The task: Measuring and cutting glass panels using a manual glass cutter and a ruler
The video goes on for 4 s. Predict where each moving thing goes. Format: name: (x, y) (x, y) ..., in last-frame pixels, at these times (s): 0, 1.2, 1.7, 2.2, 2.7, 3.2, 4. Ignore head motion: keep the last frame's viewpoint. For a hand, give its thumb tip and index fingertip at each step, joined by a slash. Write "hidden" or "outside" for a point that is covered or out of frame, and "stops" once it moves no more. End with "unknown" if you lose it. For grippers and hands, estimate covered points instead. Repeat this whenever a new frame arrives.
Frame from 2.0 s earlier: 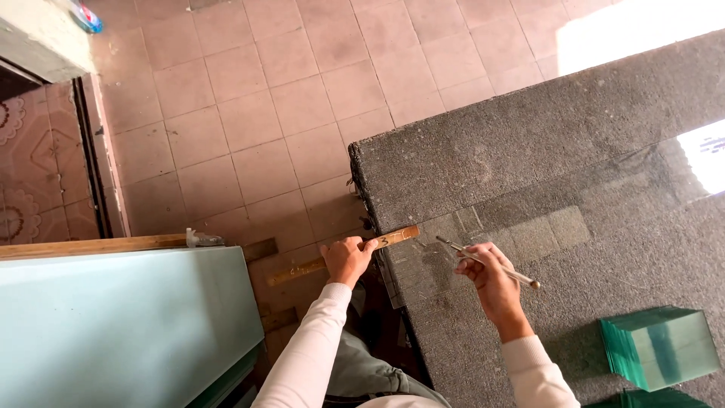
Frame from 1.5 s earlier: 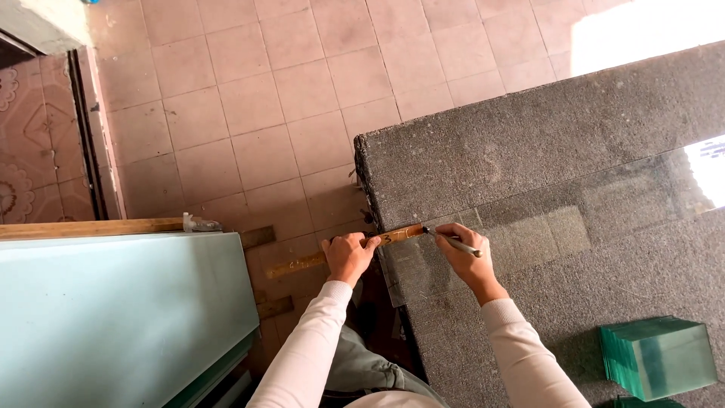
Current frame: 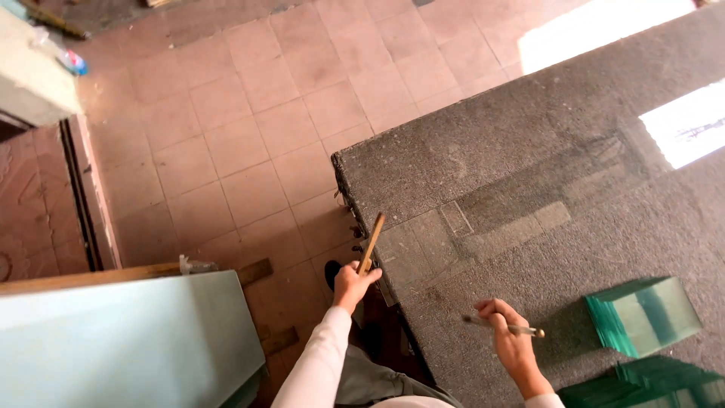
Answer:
wooden ruler: (365, 263) (335, 258) (338, 247) (339, 246) (367, 310) (376, 248) (374, 296)
metal glass cutter: (504, 326) (549, 287) (436, 213) (423, 220) (466, 291) (506, 348) (484, 317)
long clear glass strip: (572, 190) (548, 180) (548, 180) (548, 180) (548, 180) (589, 182) (555, 191)
left hand: (381, 274)/(371, 274) (358, 241)/(349, 253) (366, 230)/(355, 243) (367, 229)/(355, 243) (397, 295)/(383, 307) (385, 261)/(382, 262) (389, 313)/(374, 305)
right hand: (489, 314)/(482, 321) (535, 292)/(534, 302) (422, 205)/(417, 210) (410, 216)/(415, 217) (451, 282)/(455, 289) (489, 336)/(489, 346) (466, 334)/(465, 338)

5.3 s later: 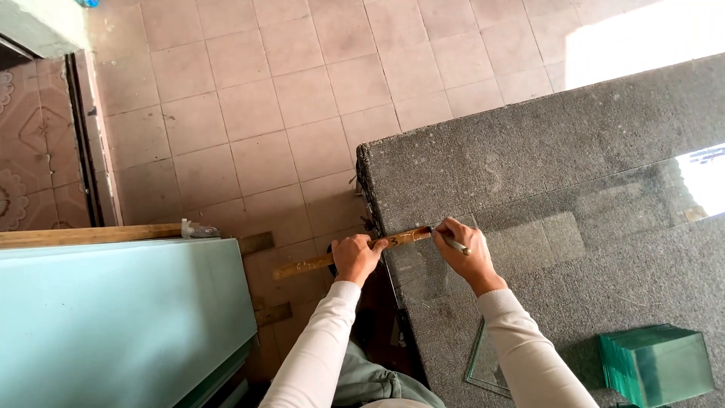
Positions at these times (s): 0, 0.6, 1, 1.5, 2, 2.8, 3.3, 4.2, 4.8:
wooden ruler: (353, 253) (366, 298) (381, 313) (367, 264) (385, 337) (347, 258) (349, 255) (366, 326) (377, 268)
metal glass cutter: (451, 241) (469, 303) (491, 343) (529, 397) (449, 337) (502, 268) (451, 244) (475, 337) (511, 360)
long clear glass strip: (572, 224) (572, 224) (572, 224) (606, 218) (589, 220) (589, 220) (589, 220) (589, 220) (580, 231)
small clear glass pane: hidden hidden hidden hidden (436, 351) (511, 362) stops
left hand: (386, 240)/(371, 253) (408, 285)/(386, 300) (405, 323)/(381, 308) (377, 278)/(372, 270) (395, 352)/(389, 342) (380, 245)/(365, 256) (380, 242)/(365, 254) (403, 316)/(384, 328) (386, 278)/(382, 270)
right hand: (434, 237)/(437, 236) (453, 289)/(455, 296) (476, 332)/(482, 341) (511, 373)/(504, 386) (435, 351)/(434, 353) (495, 255)/(478, 261) (434, 238)/(438, 240) (462, 323)/(471, 333) (502, 360)/(486, 365)

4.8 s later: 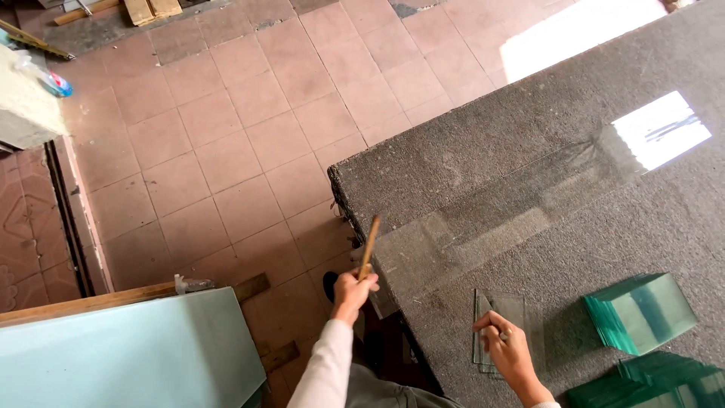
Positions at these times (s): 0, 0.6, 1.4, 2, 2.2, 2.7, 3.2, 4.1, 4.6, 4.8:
wooden ruler: (364, 270) (352, 319) (327, 268) (329, 267) (340, 298) (368, 334) (321, 306) (336, 270) stops
metal glass cutter: (498, 324) (469, 315) (445, 236) (410, 236) (426, 268) (479, 327) (478, 337) (556, 295) (429, 228) (422, 232)
long clear glass strip: (542, 202) (521, 203) stops
small clear glass pane: hidden (451, 332) (505, 328) (505, 328) (505, 328) (505, 328) (505, 328) hidden hidden hidden
small clear glass pane: hidden hidden hidden hidden hidden hidden (345, 291) (518, 321) (526, 316) (526, 316)
left hand: (373, 277)/(369, 271) (370, 320)/(360, 318) (356, 249)/(345, 262) (357, 247)/(345, 263) (373, 276)/(359, 289) (393, 329)/(371, 323) (340, 309)/(338, 308) (360, 252)/(351, 264) (361, 248)/(352, 261) (362, 247)/(353, 261)
right hand: (490, 327)/(477, 334) (457, 328)/(452, 330) (435, 227)/(428, 234) (398, 233)/(402, 235) (415, 264)/(418, 268) (467, 319)/(467, 325) (471, 346)/(457, 351) (541, 301)/(545, 310) (416, 218)/(412, 226) (405, 230)/(407, 231)

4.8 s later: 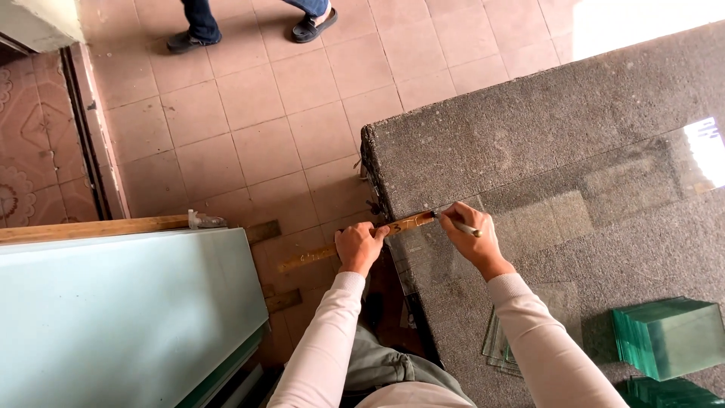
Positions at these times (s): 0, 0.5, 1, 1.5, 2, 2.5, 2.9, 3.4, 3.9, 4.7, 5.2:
wooden ruler: (356, 241) (371, 290) (383, 273) (320, 281) (363, 276) (355, 243) (353, 244) (353, 242) (355, 249) (390, 252) (348, 303)
metal glass cutter: (459, 224) (477, 288) (519, 345) (489, 340) (553, 333) (576, 285) (463, 222) (451, 224) (451, 235) (523, 359) (438, 337)
long clear glass strip: (561, 203) (561, 203) (566, 207) (536, 211) (536, 211) (536, 211) (536, 211) (536, 211) (536, 211) (543, 218) (543, 223)
small clear glass pane: hidden hidden hidden (342, 272) (510, 335) (529, 327) stops
left hand: (388, 226)/(374, 237) (409, 275)/(390, 286) (406, 280)/(392, 275) (340, 284)/(339, 287) (374, 272)/(367, 280) (382, 231)/(371, 239) (383, 230)/(371, 240) (381, 228)/(370, 242) (387, 239)/(374, 249) (401, 259)/(397, 257) (363, 317)/(363, 314)
right hand: (441, 219)/(443, 219) (459, 272)/(460, 280) (508, 333)/(494, 335) (473, 340)/(458, 335) (527, 341)/(522, 338) (553, 279)/(540, 281) (451, 213)/(447, 218) (438, 220)/(439, 222) (441, 232)/(444, 239) (506, 345)/(505, 352) (423, 344)/(417, 338)

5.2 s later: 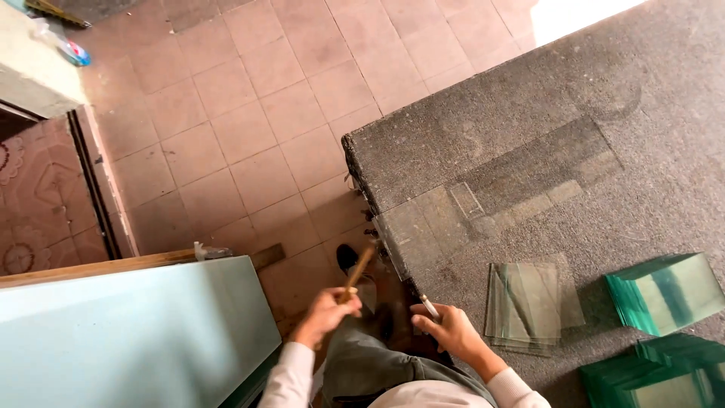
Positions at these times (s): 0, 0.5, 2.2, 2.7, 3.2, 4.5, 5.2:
wooden ruler: (346, 292) (346, 247) hidden hidden hidden (351, 228) (349, 228)
metal glass cutter: (433, 311) (583, 305) hidden hidden (432, 292) (446, 185) (434, 195)
small clear glass pane: (391, 308) (529, 303) (576, 284) (576, 284) (576, 284) hidden hidden
small clear glass pane: hidden hidden hidden hidden (400, 263) (533, 296) (533, 296)
left hand: (361, 303)/(361, 301) (367, 229)/(357, 242) (488, 237)/(470, 242) unknown
right hand: (419, 318)/(414, 316) (570, 313)/(565, 313) unknown

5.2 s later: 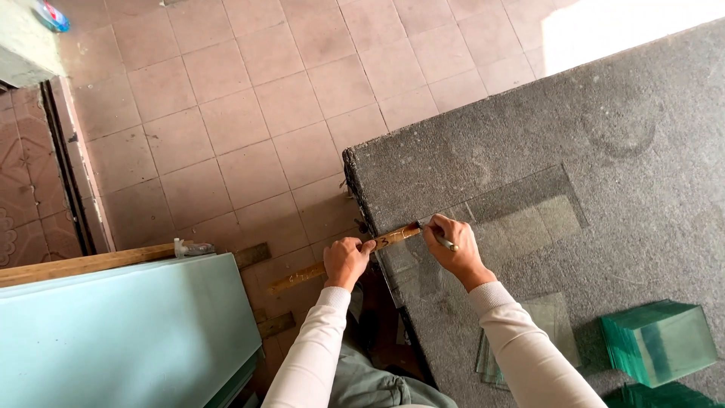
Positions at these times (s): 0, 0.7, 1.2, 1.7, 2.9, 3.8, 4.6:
wooden ruler: (344, 258) (375, 292) (301, 316) (339, 303) (342, 257) (371, 328) (331, 287)
metal glass cutter: (438, 237) (517, 351) (457, 347) (561, 351) (443, 234) (473, 323) (503, 353)
long clear glass strip: (480, 233) (485, 243) (455, 252) stops
small clear glass pane: hidden hidden (334, 296) (527, 350) (536, 339) stops
left hand: (374, 241)/(363, 253) (399, 291)/(382, 284) (319, 309)/(320, 315) (364, 284)/(348, 297) (373, 242)/(358, 256) (407, 313)/(387, 331) (349, 288)/(344, 288)
right hand: (426, 231)/(430, 234) (513, 341)/(497, 341) (441, 353)/(430, 347) (531, 361)/(531, 370) (428, 232)/(427, 233) (458, 311)/(467, 320) (496, 354)/(476, 359)

